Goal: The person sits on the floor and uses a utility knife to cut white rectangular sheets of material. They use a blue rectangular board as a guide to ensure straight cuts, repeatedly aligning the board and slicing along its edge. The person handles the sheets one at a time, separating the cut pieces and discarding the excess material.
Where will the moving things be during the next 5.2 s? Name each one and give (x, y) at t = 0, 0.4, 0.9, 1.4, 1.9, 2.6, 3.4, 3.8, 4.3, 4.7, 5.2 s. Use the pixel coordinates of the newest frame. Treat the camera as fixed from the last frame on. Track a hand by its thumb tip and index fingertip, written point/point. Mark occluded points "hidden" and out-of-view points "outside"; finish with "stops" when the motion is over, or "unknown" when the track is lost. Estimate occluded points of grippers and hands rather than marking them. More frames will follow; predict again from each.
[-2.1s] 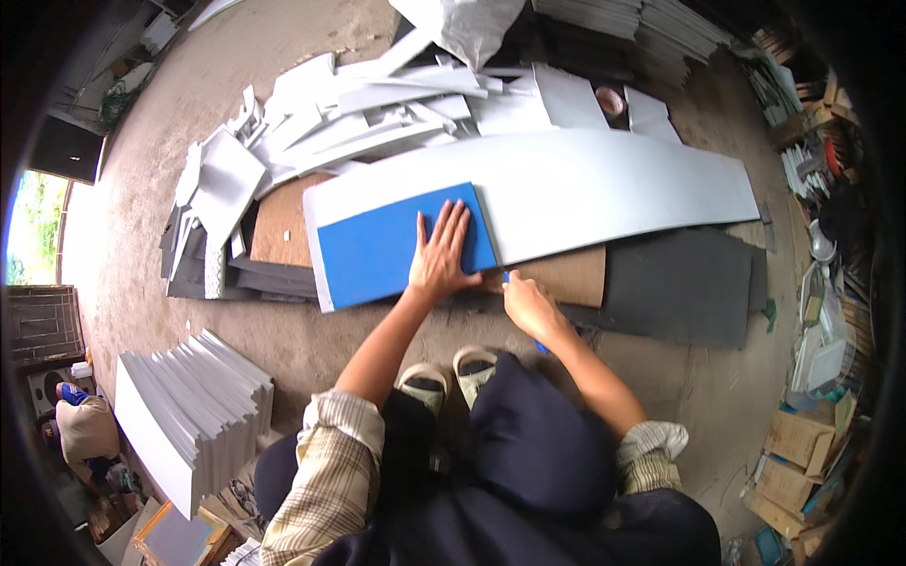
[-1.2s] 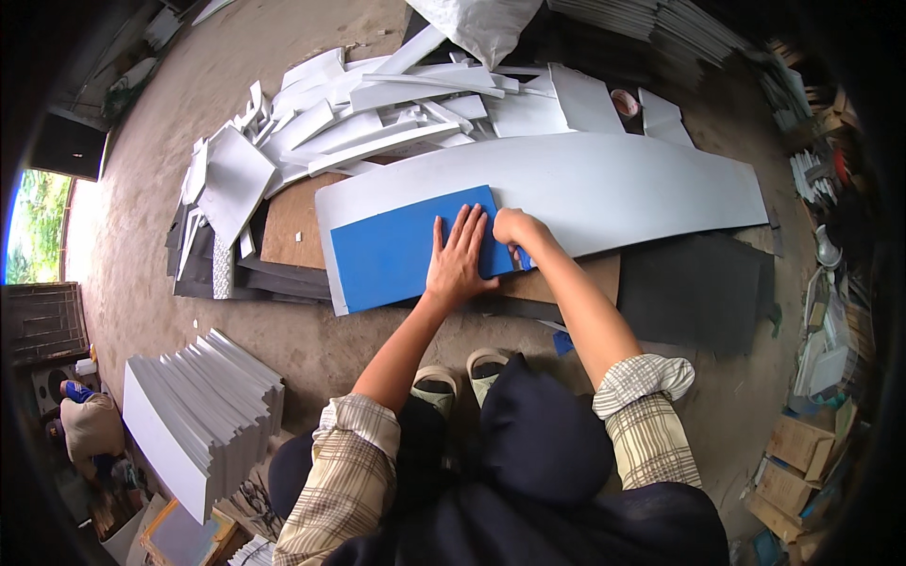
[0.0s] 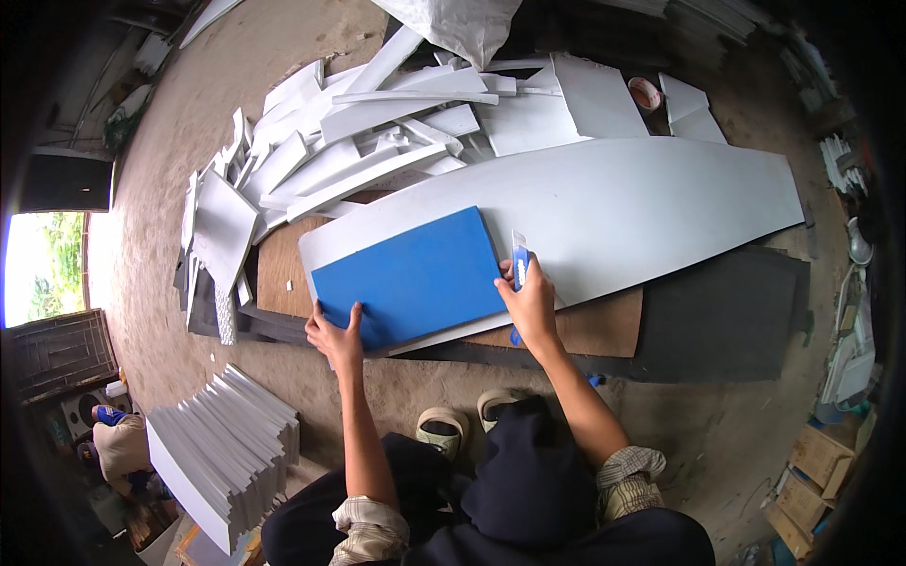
blue rectangular guide board: (411, 279) (403, 240) (408, 241) (406, 241) (405, 240) (383, 250) (384, 253) (384, 249) (387, 252) (384, 253) (369, 257)
blue utility knife: (520, 269) (509, 237) (522, 255) (520, 254) (520, 254) (484, 189) (521, 287) (500, 207) (501, 236) (521, 286) (533, 309)
left hand: (358, 305)/(314, 304) (354, 272)/(305, 269) (350, 276)/(304, 268) (347, 276)/(303, 269) (347, 277)/(299, 271) (462, 180)/(453, 174) (459, 180)/(449, 179) (461, 181)/(450, 173) (464, 183)/(454, 180) (461, 179)/(450, 176) (455, 190)/(434, 184)
right hand: (501, 280)/(511, 266) (491, 244)/(499, 227) (497, 263)/(511, 250) (495, 261)/(509, 248) (495, 260)/(511, 248) (481, 194)/(493, 193) (499, 254)/(505, 258) (500, 219)/(511, 220) (480, 197)/(487, 195) (498, 249)/(504, 252) (523, 305)/(530, 303)

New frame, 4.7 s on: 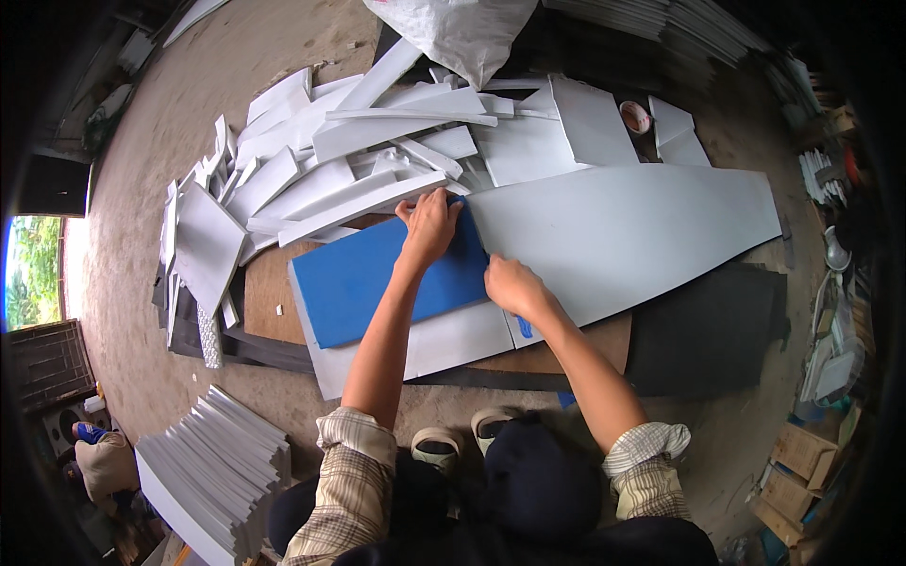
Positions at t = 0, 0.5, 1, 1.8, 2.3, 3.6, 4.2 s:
blue rectangular guide board: (379, 277) (365, 283) (397, 292) (366, 300) (375, 301) (389, 303) (386, 303)
blue utility knife: (517, 311) (531, 335) (544, 267) (479, 256) (469, 244) (494, 295) (483, 303)
cut white foam sheet piece: (433, 337) (433, 339) (425, 357) (421, 362) (425, 360) (418, 360) (417, 359)
left hand: (459, 204)/(447, 200) (454, 216)/(431, 208) (458, 241)/(434, 198) (456, 245)/(437, 219) (457, 247)/(442, 223) (448, 250)/(423, 222) (438, 241)/(412, 215)
right hand: (495, 275)/(499, 277) (521, 331)/(526, 328) (533, 256)/(533, 260) (480, 278)/(493, 272) (472, 253)/(488, 257) (498, 313)/(510, 312) (483, 318)/(496, 317)

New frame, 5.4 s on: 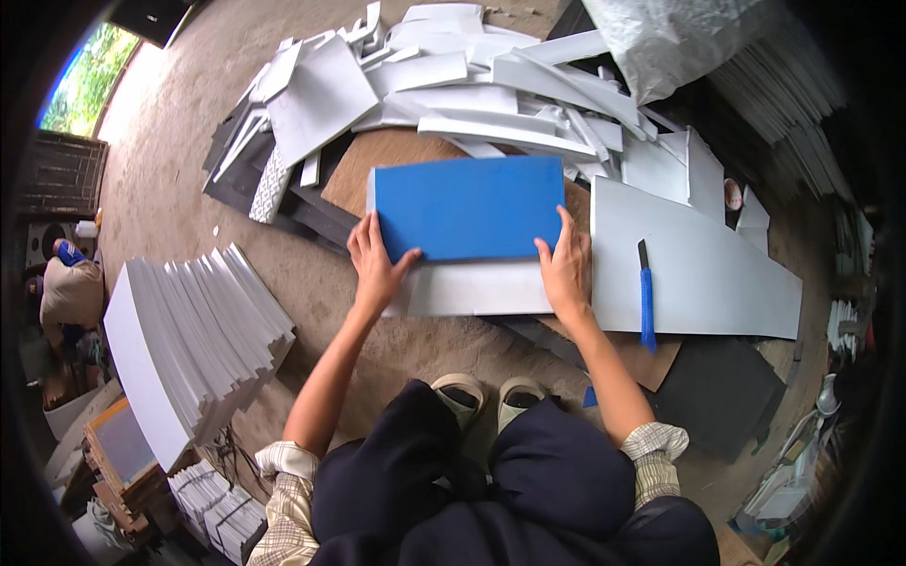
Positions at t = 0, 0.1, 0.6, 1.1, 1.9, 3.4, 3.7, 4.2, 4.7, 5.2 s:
blue rectangular guide board: (470, 208) (457, 185) (463, 231) (465, 234) (460, 235) (461, 238) (464, 238) (469, 237) (442, 219) (503, 294)
cut white foam sheet piece: (474, 283) (463, 262) (463, 162) (463, 162) (463, 162) (455, 166) (454, 167) (454, 165) (494, 115) (590, 324)
left hand: (418, 251)/(375, 213) (399, 230)/(359, 193) (379, 271)/(356, 233) (375, 277)/(357, 237) (373, 278)/(357, 239) (381, 286)/(364, 242) (378, 279)/(372, 241) (385, 274)/(347, 254) (381, 240)/(349, 209) (461, 283)/(429, 187)
right hand: (541, 241)/(564, 206) (538, 215)/(556, 180) (560, 265)/(579, 236) (551, 275)/(570, 244) (561, 257)/(568, 229) (553, 257)/(562, 218) (564, 254)/(568, 217) (573, 252)/(576, 217) (578, 215)/(619, 157) (602, 258)/(620, 188)

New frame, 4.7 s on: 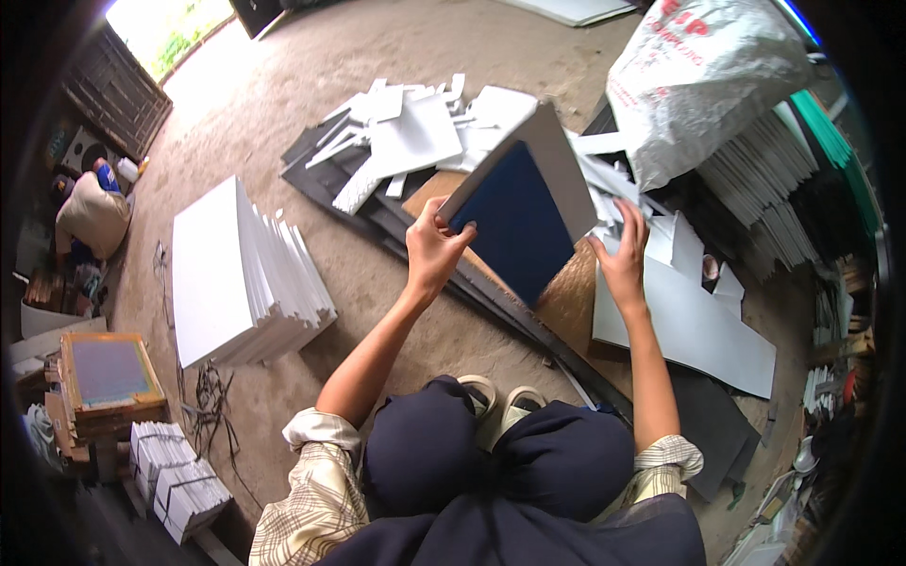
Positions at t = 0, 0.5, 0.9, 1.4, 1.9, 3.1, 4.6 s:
blue rectangular guide board: (515, 222) (557, 251) (517, 252) (493, 273) (501, 262) (475, 264) (473, 268)
blue utility knife: (635, 321) (635, 321) (635, 321) (635, 321) (635, 321) (627, 317) (566, 309)
cut white foam sheet piece: (555, 170) (612, 298) (518, 320) (493, 320) (502, 307) (512, 313) (512, 313)
left hand: (475, 225)/(456, 204) (538, 238)/(536, 183) (439, 246)/(431, 223) (429, 262)/(422, 249) (435, 257)/(423, 234) (533, 271)/(524, 225) (541, 273)/(535, 232)
right hand: (593, 239)/(620, 201) (610, 237)/(619, 202) (594, 262)/(593, 257) (554, 285)/(575, 265) (558, 277)/(572, 257) (621, 332)/(635, 321) (561, 286)/(562, 288)

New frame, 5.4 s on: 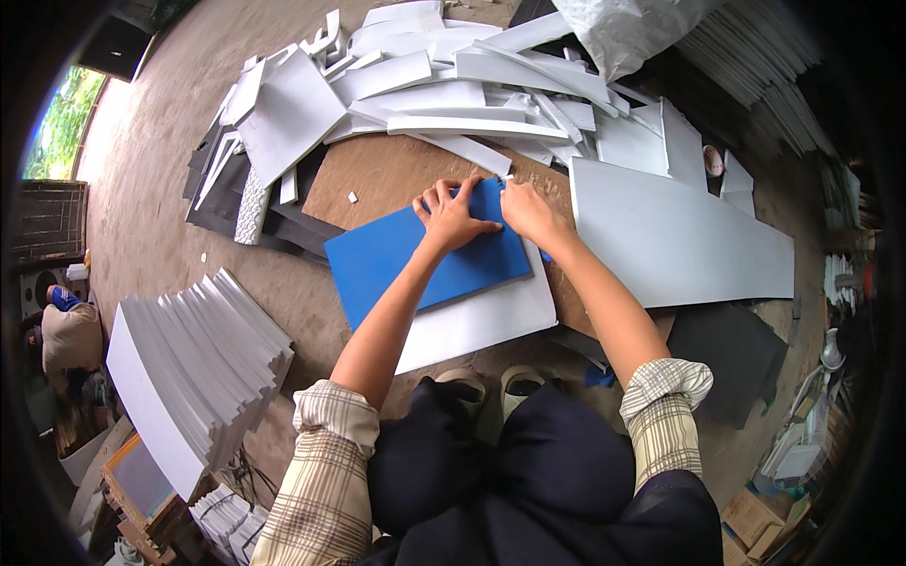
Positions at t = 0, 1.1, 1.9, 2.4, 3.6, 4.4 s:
blue rectangular guide board: (413, 252) (415, 254) (412, 250) (409, 244) (439, 281) (442, 237)
blue utility knife: (529, 226) (534, 223) (533, 242) (555, 320) (629, 317) (629, 317)
cut white foam sheet piece: (467, 317) (467, 317) (467, 317) (467, 317) (484, 321) (473, 294)
left hand: (499, 232)/(476, 180) (500, 231)/(478, 181) (496, 229)/(475, 179) (494, 224)/(473, 175) (503, 260)/(510, 201) (492, 191)/(478, 138)
right hand: (504, 192)/(515, 196) (509, 192)/(517, 197) (511, 220)/(511, 229) (544, 300)/(545, 300) (542, 213)/(524, 208) (539, 204)/(541, 195)

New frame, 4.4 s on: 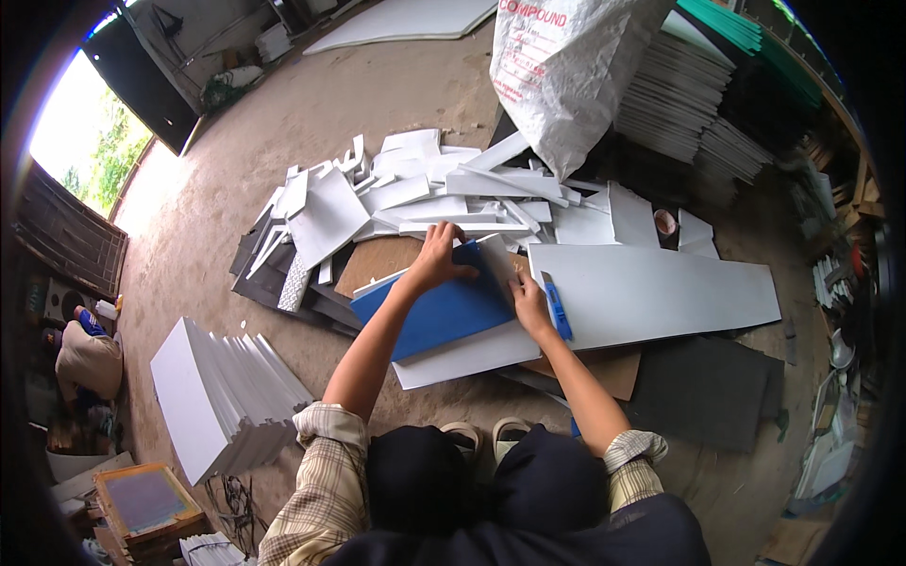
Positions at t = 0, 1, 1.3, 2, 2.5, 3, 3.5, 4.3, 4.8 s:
blue rectangular guide board: (439, 304) (411, 285) (400, 278) stops
blue utility knife: (556, 307) (556, 307) (556, 307) (582, 284) (545, 311) (534, 309) (524, 295) (519, 323) (514, 310)
cut white foam sheet piece: (464, 351) (452, 286) (438, 304) (445, 309) (417, 310) (412, 307) (412, 307) (413, 320) (414, 322)
left hand: (472, 270)/(460, 233) (389, 221)/(372, 194) (422, 261)/(415, 245) (482, 274)/(484, 249) (491, 264)/(497, 239) (498, 264)/(497, 245) (494, 262)/(492, 251) (504, 278)/(499, 266) (507, 280)/(507, 273)
right hand: (510, 280)/(513, 275) (556, 247)/(549, 238) (546, 259)/(552, 247) (569, 289)/(566, 292) (537, 307)/(545, 301) (532, 302)/(540, 312) (522, 301)/(532, 299) (519, 327)/(525, 336) (513, 321)/(517, 326)

